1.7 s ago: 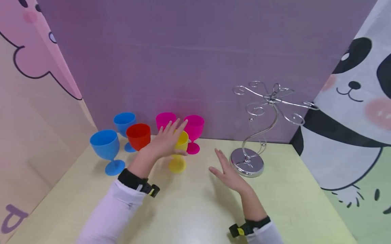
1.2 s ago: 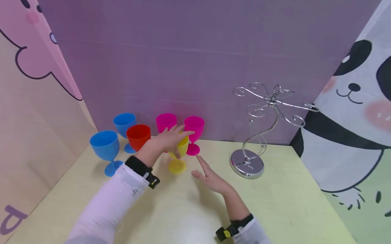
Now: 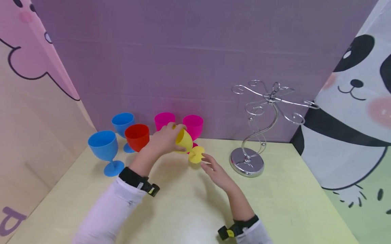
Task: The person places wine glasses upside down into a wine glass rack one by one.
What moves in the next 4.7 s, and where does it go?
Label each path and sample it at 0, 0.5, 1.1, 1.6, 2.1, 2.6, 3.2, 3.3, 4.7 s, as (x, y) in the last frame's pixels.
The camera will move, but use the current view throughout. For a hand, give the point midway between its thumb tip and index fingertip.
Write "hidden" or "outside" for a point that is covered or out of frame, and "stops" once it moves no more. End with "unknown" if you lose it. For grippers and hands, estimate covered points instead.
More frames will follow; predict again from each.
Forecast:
yellow plastic wine glass: (186, 142) (196, 144) (202, 149) (205, 153) (207, 156) stops
left hand: (186, 139) (189, 141) (191, 147) (192, 151) (196, 153) (199, 155) stops
right hand: (202, 159) (206, 154) (215, 148) (216, 147) (215, 149) (211, 154) stops

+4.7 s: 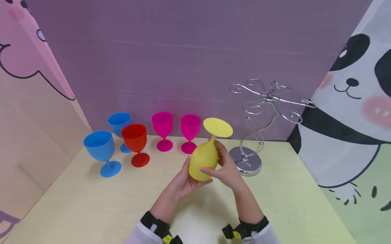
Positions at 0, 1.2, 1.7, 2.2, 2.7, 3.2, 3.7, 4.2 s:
yellow plastic wine glass: (206, 155) (243, 136) (252, 134) (251, 131) (245, 128) (241, 128) (242, 130) (245, 132)
left hand: (198, 154) (129, 127) (105, 131) (110, 137) (114, 141) stops
right hand: (207, 153) (243, 133) (254, 130) (252, 127) (246, 125) (241, 125) (242, 128) (245, 130)

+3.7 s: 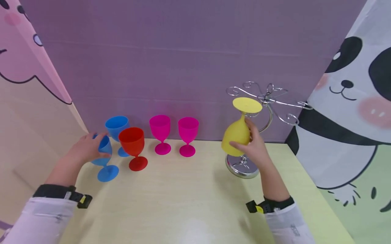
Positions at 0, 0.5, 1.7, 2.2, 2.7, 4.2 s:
right hand: (239, 130) (242, 132) (245, 133) (245, 136) (246, 138) (286, 77)

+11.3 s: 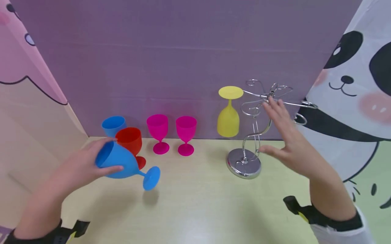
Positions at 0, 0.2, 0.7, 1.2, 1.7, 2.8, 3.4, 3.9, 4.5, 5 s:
blue plastic wine glass: (123, 164) (139, 166) (165, 162) (185, 158) (194, 160) (209, 176) stops
left hand: (120, 155) (134, 156) (155, 153) (169, 149) (177, 154) (201, 170) stops
right hand: (259, 125) (247, 145) (241, 157) (241, 160) (230, 161) (216, 171) (213, 178) stops

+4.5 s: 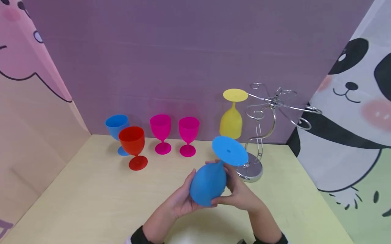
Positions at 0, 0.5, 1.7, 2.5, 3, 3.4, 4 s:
blue plastic wine glass: (212, 178) (213, 178) (231, 167) (256, 144) (260, 139) (255, 138) (248, 135)
left hand: (203, 173) (203, 172) (180, 154) (140, 122) (149, 126) (150, 133) (147, 137)
right hand: (215, 178) (214, 178) (232, 168) (260, 142) (263, 137) (259, 135) (252, 132)

